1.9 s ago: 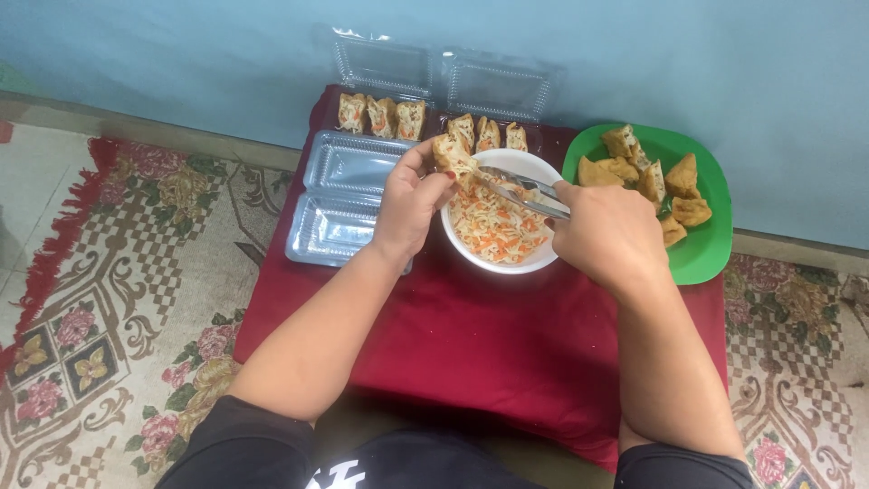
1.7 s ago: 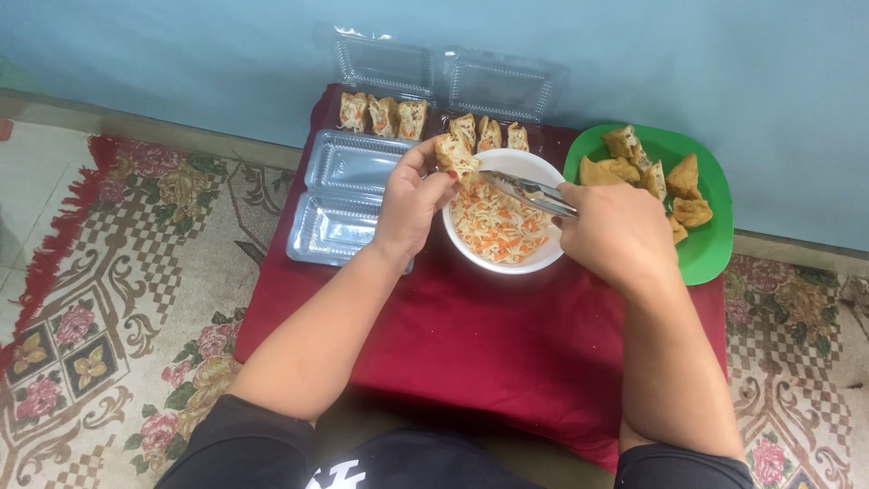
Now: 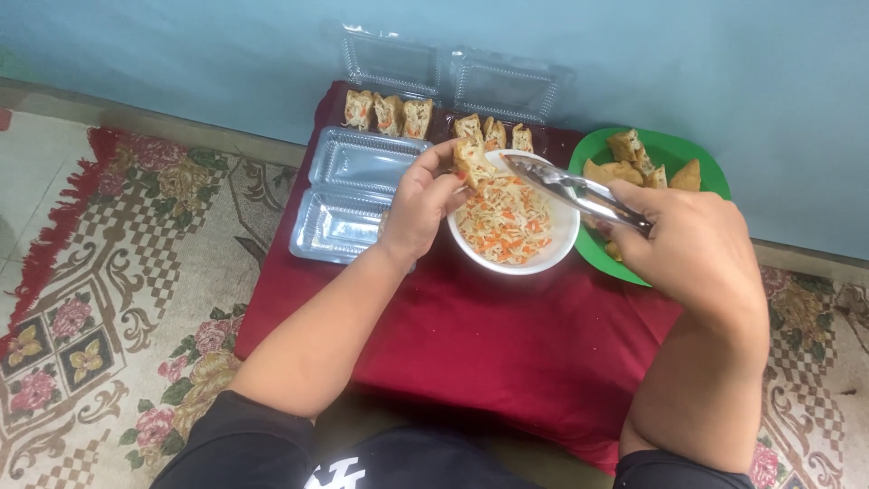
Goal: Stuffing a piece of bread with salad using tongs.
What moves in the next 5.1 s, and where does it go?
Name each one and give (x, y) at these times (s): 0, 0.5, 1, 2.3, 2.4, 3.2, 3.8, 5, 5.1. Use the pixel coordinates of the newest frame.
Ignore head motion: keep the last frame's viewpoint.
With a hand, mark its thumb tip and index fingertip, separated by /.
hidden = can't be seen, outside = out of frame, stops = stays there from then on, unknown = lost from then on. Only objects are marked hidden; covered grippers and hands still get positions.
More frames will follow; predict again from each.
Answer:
metal tongs: (577, 192) (566, 197) (577, 194) (575, 172) (569, 178) (578, 211) stops
golden fried bread piece: (471, 163) (476, 163) (470, 175) (466, 176) (461, 174) (388, 184) (376, 230) (364, 239) (364, 239)
left hand: (456, 178)/(466, 145) (463, 181)/(470, 147) (461, 177)/(466, 157) (462, 179)/(464, 159) (462, 163)/(459, 154) (385, 173)/(388, 159) (373, 225)/(380, 208) (368, 205)/(369, 211) (398, 193)/(395, 213)
right hand: (616, 237)/(611, 196) (613, 239)/(600, 205) (622, 239)/(610, 191) (602, 218)/(617, 196) (586, 230)/(598, 202) (568, 255)/(590, 221) (564, 253)/(585, 223) (568, 254)/(595, 221) (575, 256)/(607, 222)

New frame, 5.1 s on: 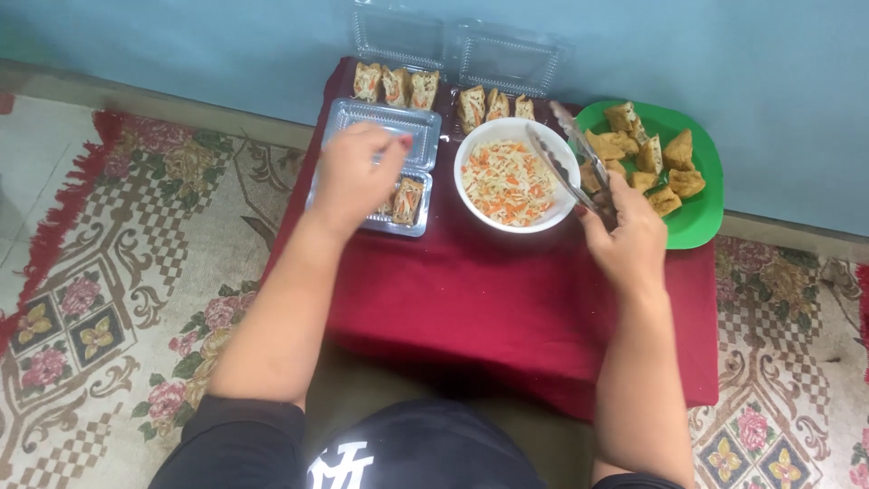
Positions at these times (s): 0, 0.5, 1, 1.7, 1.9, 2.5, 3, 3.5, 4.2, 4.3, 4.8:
metal tongs: (576, 166) (581, 195) (556, 168) (511, 185) (533, 173) (556, 178) (561, 190) (581, 163) (558, 172) (562, 180) (557, 201)
left hand: (407, 141)/(404, 164) (475, 120)/(490, 113) (442, 121)/(483, 113) (428, 115)/(486, 114) (429, 114)/(487, 114) (438, 119)/(483, 116) stops
right hand: (577, 210)/(608, 176) (597, 183)/(609, 187) (587, 181)/(571, 152) (544, 199)/(540, 180) (564, 191)/(562, 180) (591, 205)/(579, 178) (591, 198)/(577, 181) (615, 198)/(608, 146) (590, 191)/(574, 161) (607, 203)/(582, 168) (602, 226)/(570, 178)

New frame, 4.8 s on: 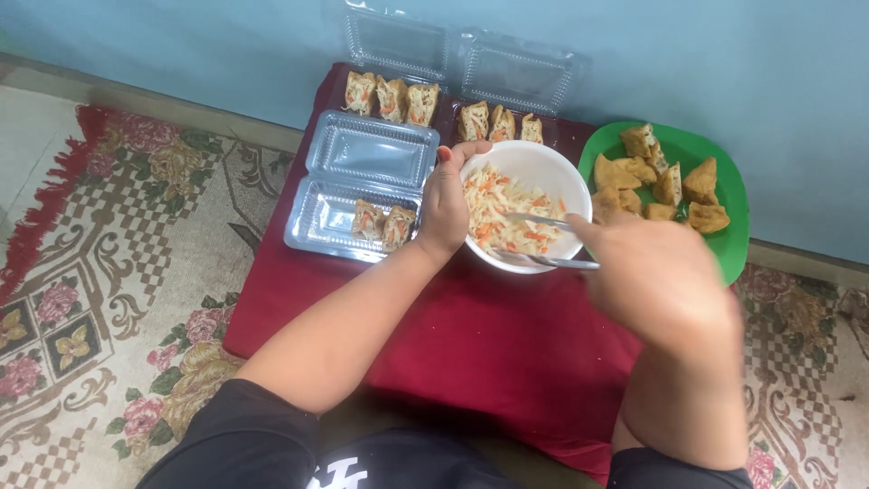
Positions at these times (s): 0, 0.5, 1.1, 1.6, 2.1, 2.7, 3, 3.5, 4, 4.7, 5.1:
metal tongs: (563, 242) (584, 211) (573, 202) (542, 215) (612, 235) (556, 211) (593, 210) (527, 215) (601, 206) (567, 229) (564, 205)
right hand: (611, 273)/(578, 218) (634, 254)/(608, 196) (591, 231)/(603, 203) (568, 241)/(575, 219) (665, 275)/(642, 213) (597, 237)/(575, 206) (630, 248)/(617, 189) (553, 235)/(553, 212) (648, 241)/(634, 206) (600, 253)/(599, 215) (583, 237)/(593, 192)

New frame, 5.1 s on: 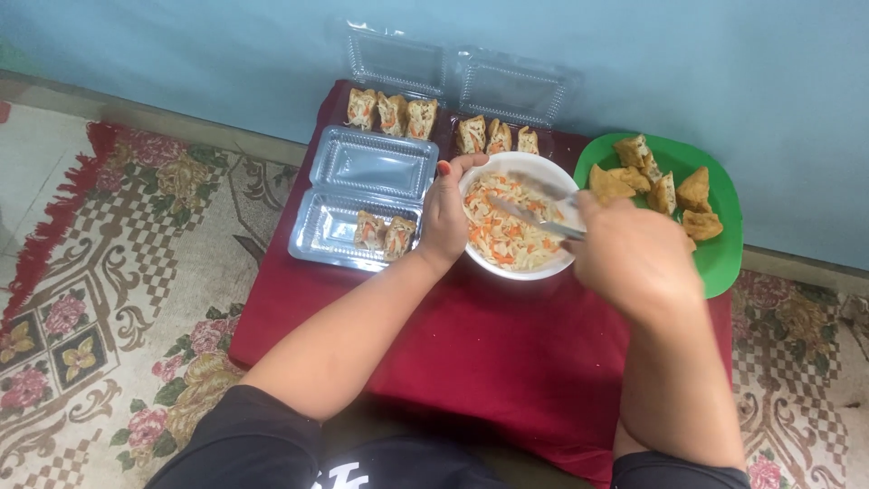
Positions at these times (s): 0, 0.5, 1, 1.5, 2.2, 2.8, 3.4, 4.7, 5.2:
metal tongs: (559, 213) (526, 211) (525, 212) (561, 238) stops
golden fried bread piece: (676, 245) (676, 245) (676, 245) (676, 245) (676, 245) (676, 245) (664, 250) (521, 207) (512, 206)
left hand: (435, 162)/(490, 159) (436, 161)/(490, 157) (434, 160)/(485, 152) (325, 146)/(310, 126) (328, 165)/(322, 146) (314, 129)/(306, 115) (512, 199)/(518, 191) (509, 225)/(516, 179) (505, 203)/(510, 181)
right hand: (579, 244)/(588, 200) (528, 244)/(552, 196) (515, 241)/(540, 177) (653, 217)/(673, 162) (700, 226)/(714, 209) (680, 230)/(679, 212) (642, 262)/(642, 234) (545, 203)/(549, 163) (538, 201)/(546, 172)

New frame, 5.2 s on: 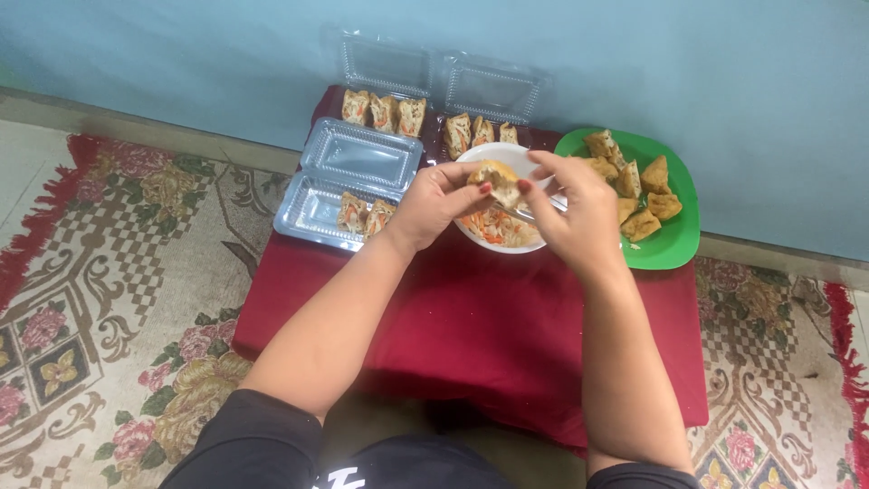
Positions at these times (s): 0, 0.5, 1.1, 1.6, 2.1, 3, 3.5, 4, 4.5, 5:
metal tongs: (527, 212) (533, 206) (549, 196) (575, 213) (553, 214) (541, 186) (521, 217) (554, 200) (554, 206) (546, 180)
golden fried bread piece: (498, 183) (480, 156) (475, 154) stops
left hand: (489, 189)/(493, 168) (480, 174)/(472, 130) (474, 171)/(463, 129) (466, 174)/(463, 130) (475, 171)/(461, 129) stops
right hand: (522, 182)/(529, 155) (531, 234)/(550, 197) (554, 231)/(575, 201) (610, 218)/(577, 201) (581, 211)/(574, 206) (557, 184)/(557, 180) (540, 211)/(548, 204) (570, 223)/(583, 199) (570, 230)/(582, 224) (560, 201)/(566, 176)

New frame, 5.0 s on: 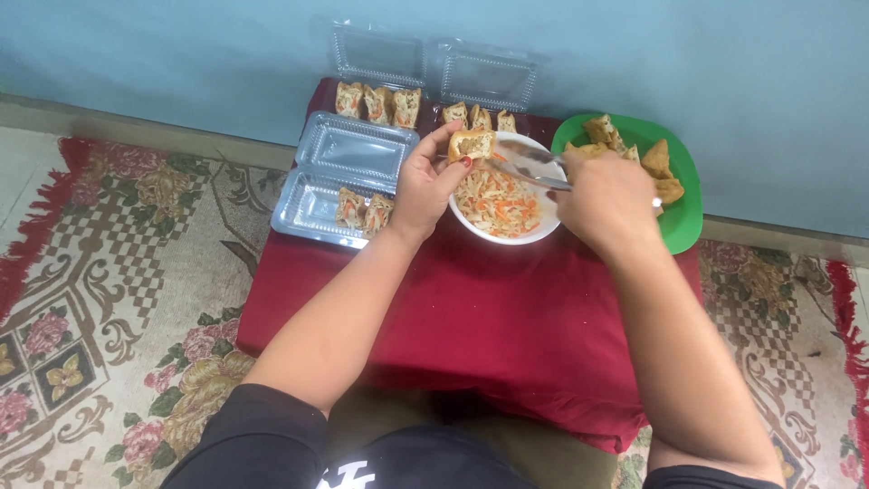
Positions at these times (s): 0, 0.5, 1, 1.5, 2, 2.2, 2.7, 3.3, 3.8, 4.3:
metal tongs: (547, 170) (579, 211) (531, 194) (566, 189) (563, 202) (560, 194) (533, 189) (598, 172) (589, 181) (606, 173)
right hand: (561, 192)/(567, 165) (617, 229)/(590, 205) (552, 197)/(546, 182) (581, 209)/(579, 181) (583, 238)/(588, 194) (584, 228)/(586, 184) (554, 204)/(543, 169) (638, 200)/(619, 157) (634, 206)/(612, 171) (638, 199)/(630, 165)

